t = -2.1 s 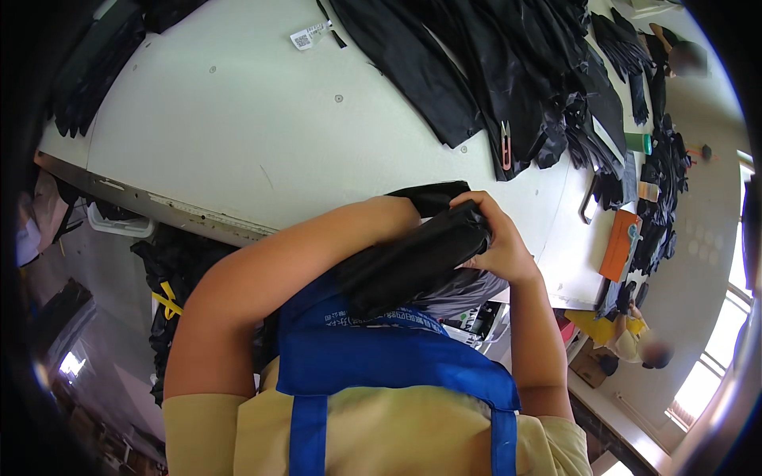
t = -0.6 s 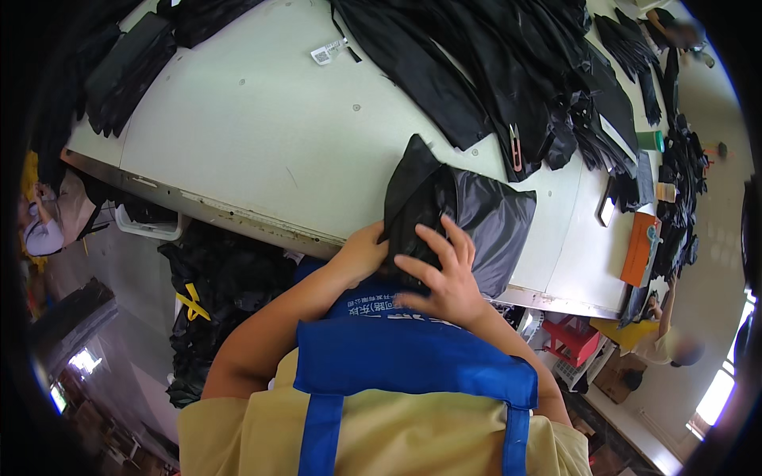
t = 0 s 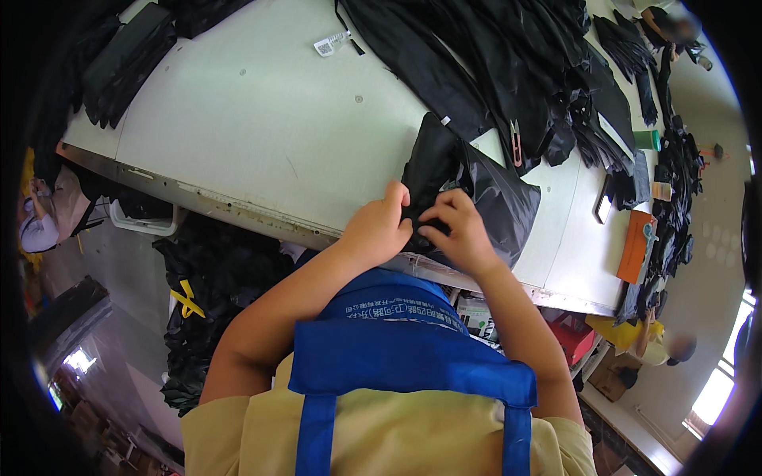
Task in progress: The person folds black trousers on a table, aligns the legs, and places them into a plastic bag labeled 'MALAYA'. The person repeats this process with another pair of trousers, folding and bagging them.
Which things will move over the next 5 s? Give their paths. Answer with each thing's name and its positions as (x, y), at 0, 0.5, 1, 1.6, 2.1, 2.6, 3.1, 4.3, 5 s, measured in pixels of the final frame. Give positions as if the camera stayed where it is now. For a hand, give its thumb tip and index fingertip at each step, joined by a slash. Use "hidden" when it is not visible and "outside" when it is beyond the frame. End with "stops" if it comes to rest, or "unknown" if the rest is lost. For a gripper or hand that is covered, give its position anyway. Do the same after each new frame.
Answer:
black MALAYA packaging bag: (474, 200) (472, 200) (467, 195) (453, 206) (456, 200) (454, 194) (447, 194) (425, 244) (514, 331)
black hooded rain jacket: hidden hidden hidden hidden hidden hidden (343, 169) (455, 262) hidden
left hand: (405, 219)/(401, 200) (412, 206)/(406, 183) (411, 187)/(407, 181) (425, 189)/(416, 181) (413, 184)/(409, 186) (409, 270)/(414, 231) (399, 213)/(383, 184) (429, 236)/(423, 203) (443, 298)/(449, 281)
right hand: (421, 235)/(423, 219) (439, 178)/(449, 170) (418, 214)/(416, 184) (418, 253)/(416, 247) (425, 235)/(419, 221) (432, 212)/(430, 206) (441, 175)/(464, 156) (485, 309)/(485, 285) (505, 384)/(504, 401)

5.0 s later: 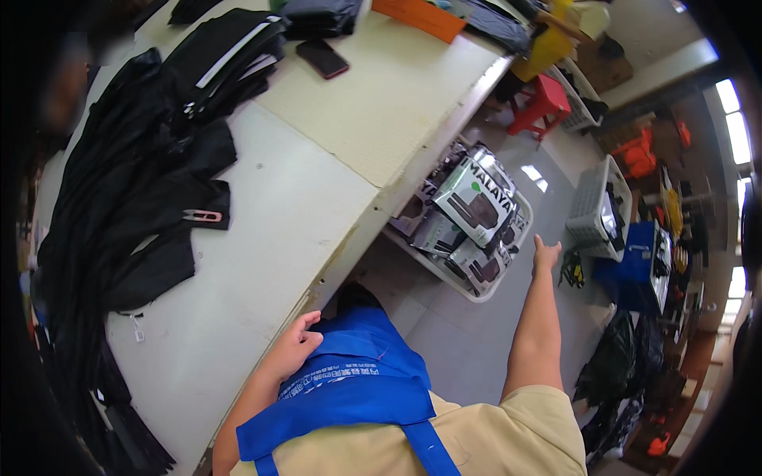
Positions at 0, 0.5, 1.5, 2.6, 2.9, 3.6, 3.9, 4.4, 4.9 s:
pink thread snips: (202, 215) (203, 220) hidden hidden hidden hidden hidden (202, 254) (173, 293)
black hooded rain jacket: hidden hidden (370, 413) (370, 449) outside (238, 474) (177, 433) (57, 250) (120, 224)
left hand: (321, 337)/(319, 314) (319, 385)/(311, 376) (353, 415)/(351, 414) outside/(389, 471) outside outside/(300, 468) outside (68, 219)/(46, 195) (180, 338)/(164, 321)
right hand: (531, 235)/(555, 239) (232, 221)/(222, 209) (188, 347)/(192, 337) (191, 344)/(193, 335) (245, 462)/(247, 454) outside (96, 440)/(94, 422) (203, 262)/(203, 260) (183, 316)/(180, 278)

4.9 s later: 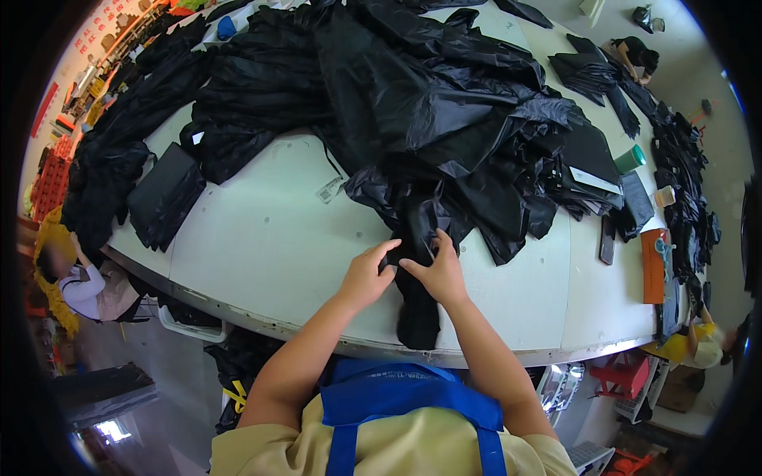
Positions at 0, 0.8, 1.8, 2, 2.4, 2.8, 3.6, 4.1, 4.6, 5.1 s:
pink thread snips: (433, 246) hidden (487, 228) (466, 214) (451, 204) (523, 268) (470, 325) (446, 307) (500, 330) (510, 321)
black hooded rain jacket: (423, 131) (400, 157) (414, 176) (416, 177) (414, 177) (414, 190) (416, 184) (412, 180) (420, 179) (431, 194)
left hand: (390, 268)/(393, 242) (327, 274)/(302, 251) (431, 215)/(435, 188) (435, 214)/(438, 186) (434, 215)/(436, 187) (342, 301)/(325, 286) (389, 266)/(404, 254) (403, 289)/(407, 270) (370, 360)/(368, 328) (328, 297)/(336, 291)
right hand: (412, 262)/(436, 239) (421, 240)/(436, 219) (479, 228)/(483, 222) (462, 223)/(471, 207) (450, 213)/(455, 198) (516, 269)/(524, 267) (457, 333)/(466, 329) (444, 310)/(428, 298) (504, 325)/(494, 317) (527, 305)/(522, 299)

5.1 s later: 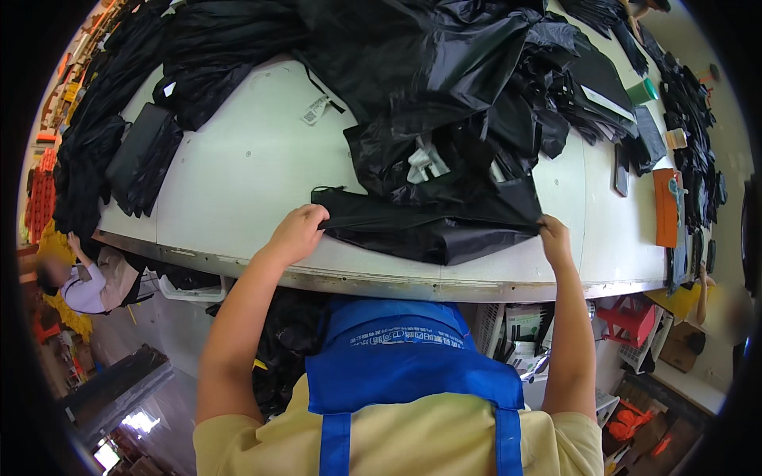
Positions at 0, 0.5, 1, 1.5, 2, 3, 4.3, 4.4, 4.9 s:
pink thread snips: (528, 247) (534, 239) (540, 233) (542, 229) (542, 226) (389, 231) (549, 234) stops
left hand: (321, 230)/(330, 221) (318, 213)/(312, 213) (303, 226)/(303, 211) (310, 204)/(314, 198) (331, 231)/(335, 189) (368, 248)/(369, 239) (325, 234)/(332, 216) (332, 240)/(340, 225) (324, 255)/(302, 232)
right hand: (542, 231)/(537, 224) (467, 294)/(462, 282) (540, 235)/(542, 229) (539, 229)/(550, 224) (543, 230)/(562, 218) (394, 246)/(388, 220) (455, 305)/(453, 299) (455, 300)/(455, 291) (407, 291)/(411, 256)

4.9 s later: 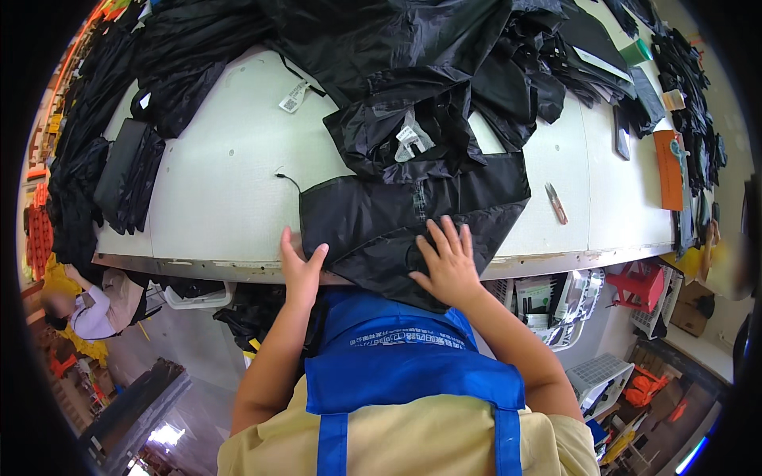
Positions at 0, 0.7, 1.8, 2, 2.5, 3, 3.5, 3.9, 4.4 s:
black hooded rain jacket: (405, 89) (410, 85) (410, 74) (408, 70) (406, 72) (402, 92) (403, 95) (401, 63) (385, 34)
left hand: (323, 246)/(297, 225) (415, 237)/(422, 210) (412, 189)/(387, 141) (403, 183)/(401, 151) (419, 241)/(429, 209) (410, 236)/(408, 201) (415, 240)/(422, 208) (403, 233)/(405, 221) (409, 242)/(404, 239)
right hand: (413, 275)/(414, 238) (473, 147)/(486, 135) (442, 239)/(430, 226) (432, 245)/(425, 224) (477, 239)/(452, 220) (408, 144)/(407, 138) (479, 275)/(450, 260) (437, 231)/(446, 229) (428, 252)/(422, 234)

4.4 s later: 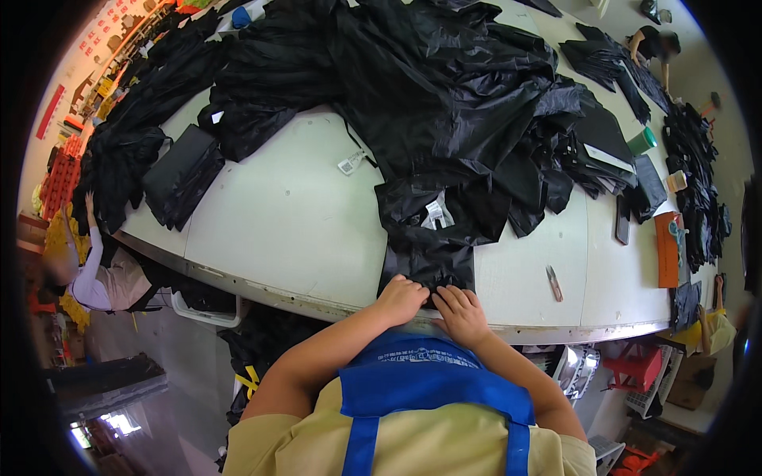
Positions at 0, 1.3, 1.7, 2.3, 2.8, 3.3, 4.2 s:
black hooded rain jacket: (435, 125) (441, 136) (442, 131) (449, 131) (445, 153) (439, 150) (429, 152)
left hand: (424, 303)/(420, 300) (426, 273)/(425, 266) (409, 257)/(411, 244) (410, 208)/(400, 187) (392, 266)/(392, 250) (427, 291)/(426, 280) (393, 286)/(400, 275)
right hand: (439, 313)/(437, 297) (448, 279)/(453, 254) (453, 249)/(458, 242) (466, 267)/(465, 256) (461, 297)/(460, 281) (466, 291)/(468, 279) (472, 296)/(469, 280)

